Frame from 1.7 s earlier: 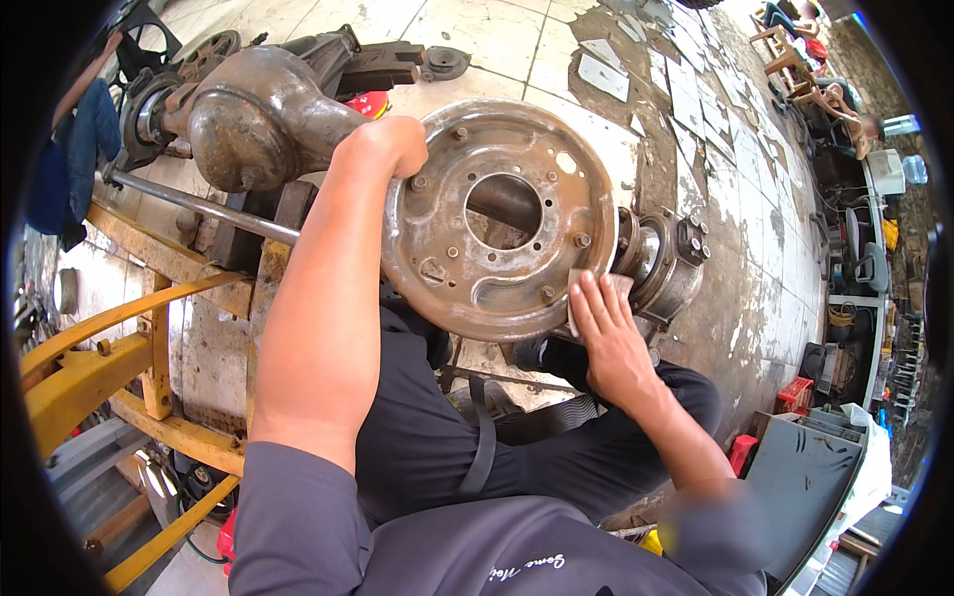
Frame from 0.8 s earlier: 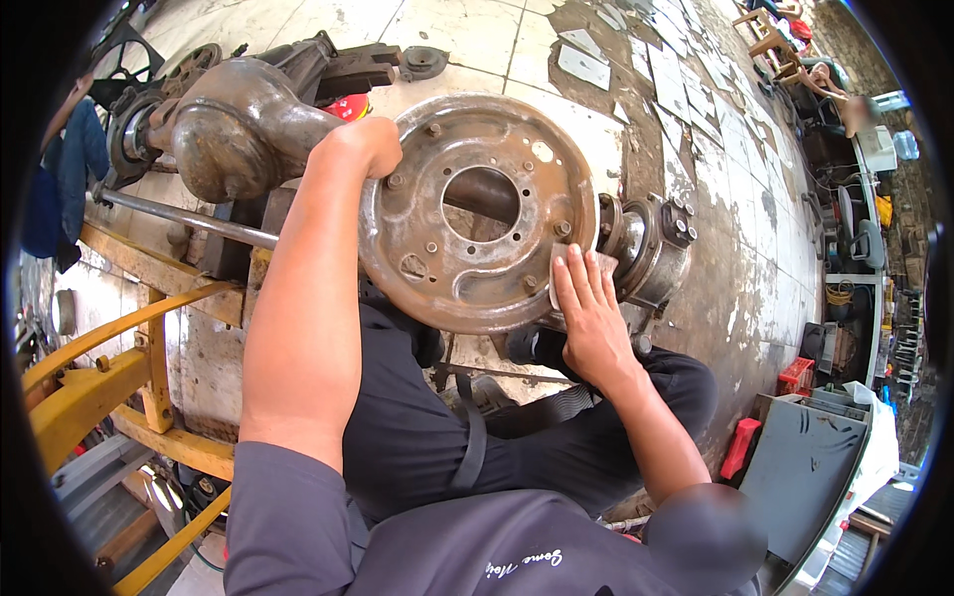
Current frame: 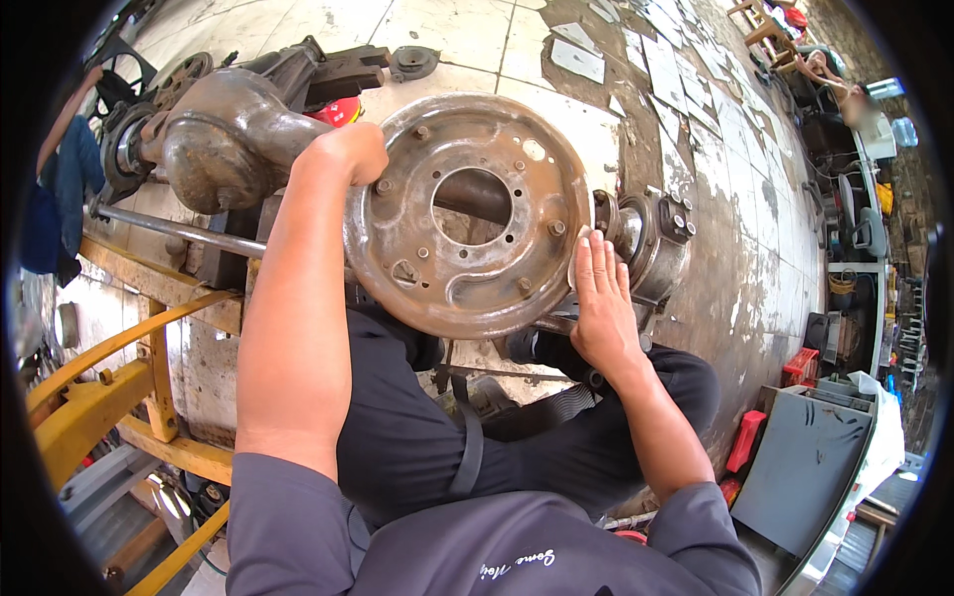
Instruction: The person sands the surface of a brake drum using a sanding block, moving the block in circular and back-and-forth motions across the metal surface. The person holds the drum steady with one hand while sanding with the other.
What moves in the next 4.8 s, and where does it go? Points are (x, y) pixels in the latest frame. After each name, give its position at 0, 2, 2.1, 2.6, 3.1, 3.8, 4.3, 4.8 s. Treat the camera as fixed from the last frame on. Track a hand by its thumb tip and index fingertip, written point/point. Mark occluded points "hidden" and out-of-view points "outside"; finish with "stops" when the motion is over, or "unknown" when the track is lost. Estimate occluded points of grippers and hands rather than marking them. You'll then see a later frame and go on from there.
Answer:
rusty round brake drum plate: (470, 213) (437, 227) (439, 226) (443, 219) (439, 219) (445, 220) (449, 219) (456, 220)
brown sanding pad: (590, 253) (588, 224) (592, 218) (591, 210) (588, 208) (588, 206) (591, 216) (604, 233)
left hand: (381, 167)/(357, 167) (356, 166)/(340, 162) (356, 166)/(340, 163) (357, 161)/(342, 155) (352, 161)/(343, 153) (359, 161)/(346, 154) (362, 163)/(346, 157) (369, 160)/(349, 162)
right hand: (586, 310)/(579, 249) (537, 258)/(568, 208) (537, 259)/(567, 210) (533, 256)/(565, 207) (536, 251)/(565, 203) (533, 246)/(565, 199) (541, 261)/(570, 211) (553, 276)/(583, 224)

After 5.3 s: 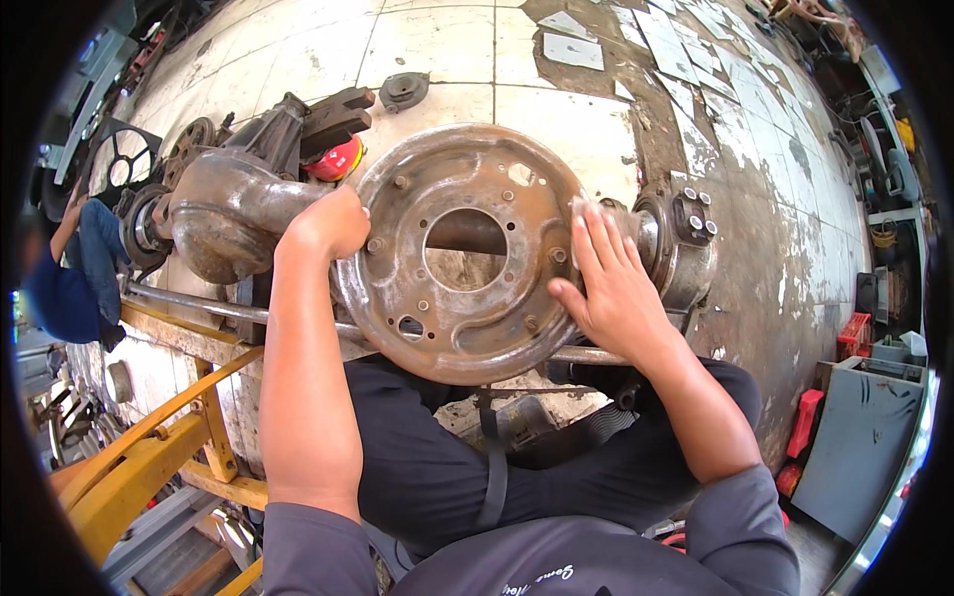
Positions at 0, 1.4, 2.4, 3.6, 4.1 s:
brown sanding pad: (602, 222) (610, 248) (601, 216) (601, 220) (610, 243)
right hand: (552, 286)/(582, 220) (563, 310)/(589, 244) (551, 282)/(578, 216) (555, 293)/(583, 224) (562, 313)/(589, 241)

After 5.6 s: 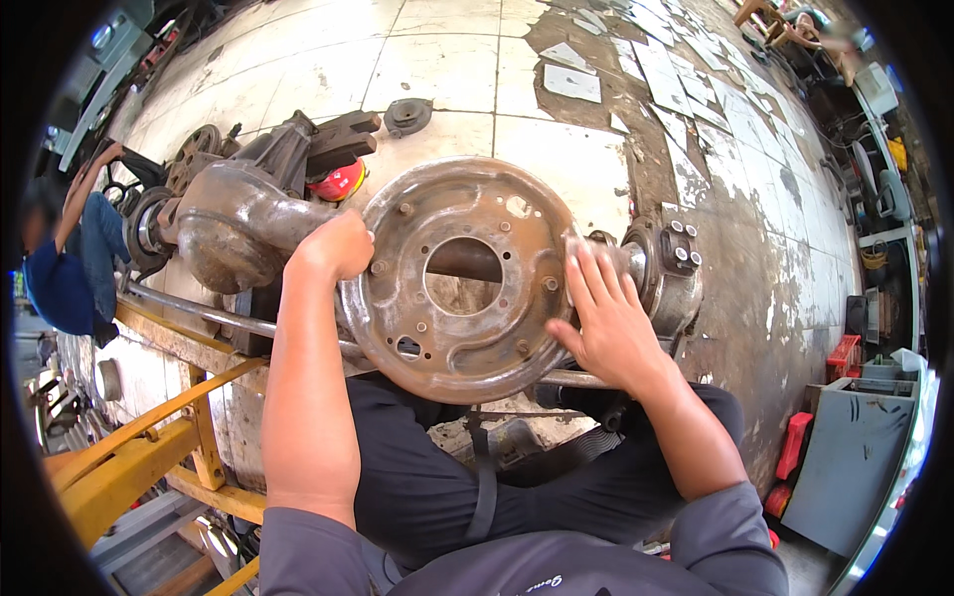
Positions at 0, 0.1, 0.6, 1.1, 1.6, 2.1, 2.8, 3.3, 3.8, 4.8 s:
brown sanding pad: (596, 259) (604, 288) (606, 278) (601, 285) (595, 291) (606, 268) (607, 278) (609, 270) (606, 258) (609, 289)

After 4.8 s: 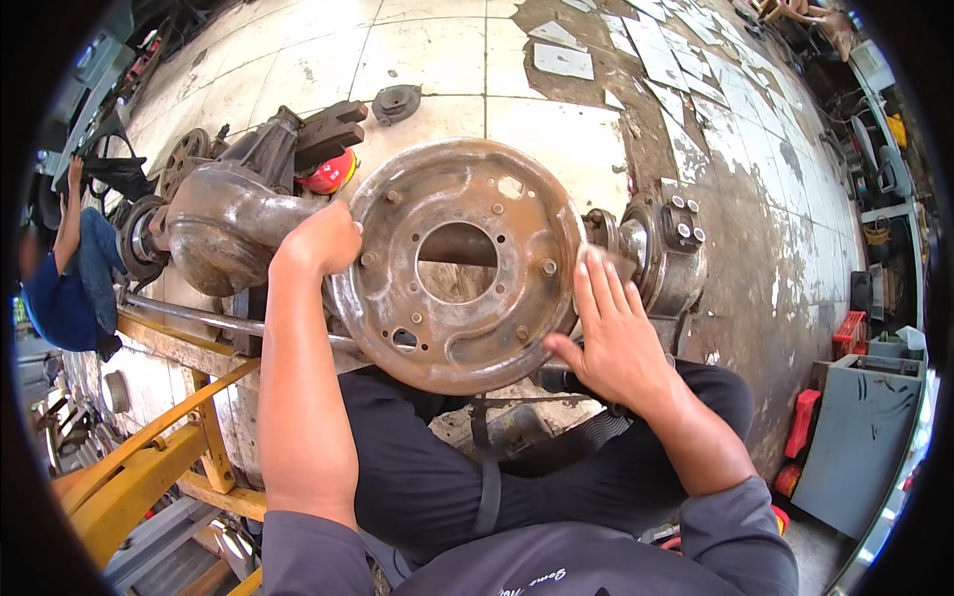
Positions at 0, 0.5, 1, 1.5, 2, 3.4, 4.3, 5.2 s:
brown sanding pad: (605, 268) (607, 234) (597, 236) (605, 264) (597, 252) (601, 229) (601, 256) (606, 263)
right hand: (548, 331)/(586, 260) (550, 302)/(586, 234) (556, 311)/(582, 241) (564, 332)/(590, 259) (562, 319)/(587, 250) (607, 299)/(583, 237) (606, 315)/(584, 259) (610, 322)/(588, 264)

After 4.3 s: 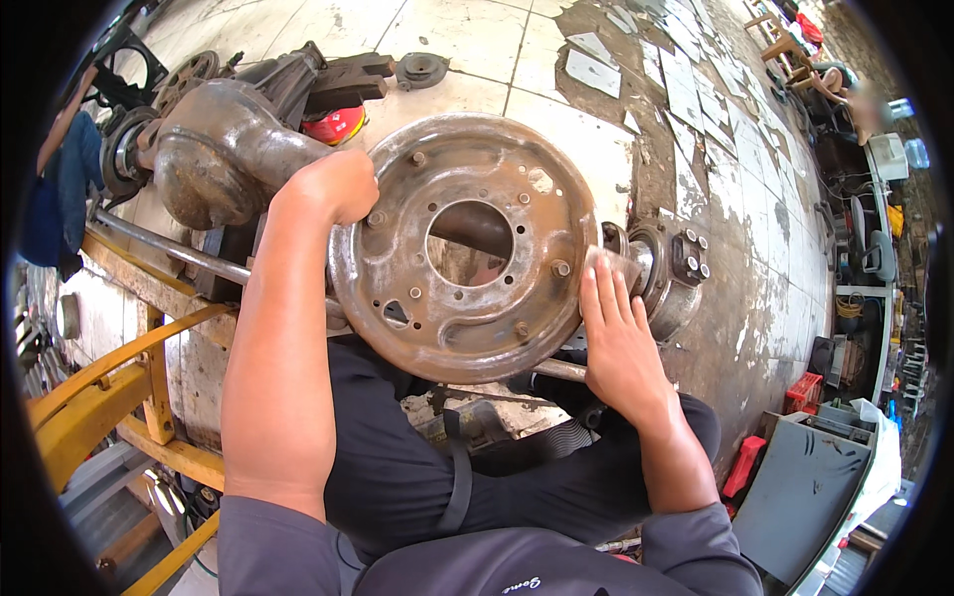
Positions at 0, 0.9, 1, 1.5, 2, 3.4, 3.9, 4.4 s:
brown sanding pad: (611, 270) (614, 278) (616, 246) (615, 234) (615, 240) (610, 227) (608, 214) (608, 208)
left hand: (360, 195)/(349, 192) (366, 196)/(350, 189) (360, 191)/(348, 194) (360, 196)/(348, 190) (368, 198)/(349, 188) (377, 198)/(365, 208) (374, 195)/(371, 198) (377, 186)/(367, 200)
right hand: (602, 328)/(595, 269) (605, 335)/(596, 275) (604, 308)/(597, 247) (609, 301)/(595, 238) (614, 303)/(595, 244) (619, 295)/(592, 228) (623, 282)/(592, 212) (622, 278)/(594, 208)

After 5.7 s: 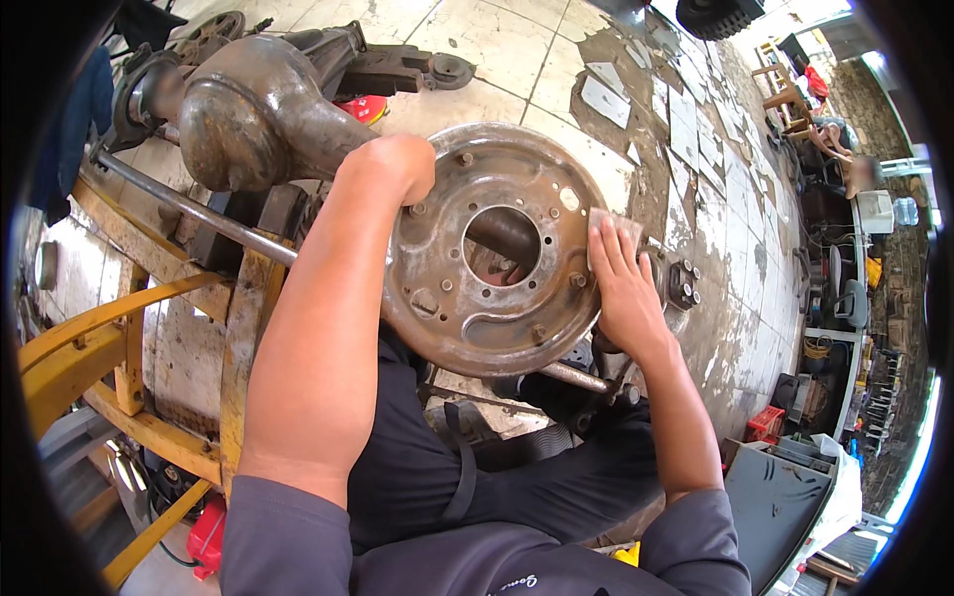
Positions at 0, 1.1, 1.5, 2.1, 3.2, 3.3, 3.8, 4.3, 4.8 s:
rusty round brake drum plate: (498, 249) (496, 251) (496, 247) (494, 249) (479, 257) (480, 256) (468, 247) (460, 246) (457, 245)
brown sanding pad: (614, 234) (608, 221) (613, 216) (621, 245) (615, 253) (618, 247) (608, 248) (607, 277) (590, 315)
left hand: (396, 187)/(406, 185) (393, 189)/(402, 187) (395, 187)/(404, 188) (390, 186)/(400, 186) (401, 178)/(378, 180) (401, 177)/(378, 175) (391, 167)/(371, 156) stops
right hand: (614, 286)/(599, 230) (606, 271)/(604, 211) (604, 274)/(603, 212) (608, 300)/(608, 240) (600, 303)/(600, 252) (600, 301)/(600, 250) (593, 303)/(593, 251) (589, 332)/(589, 279) (583, 374)/(574, 321)

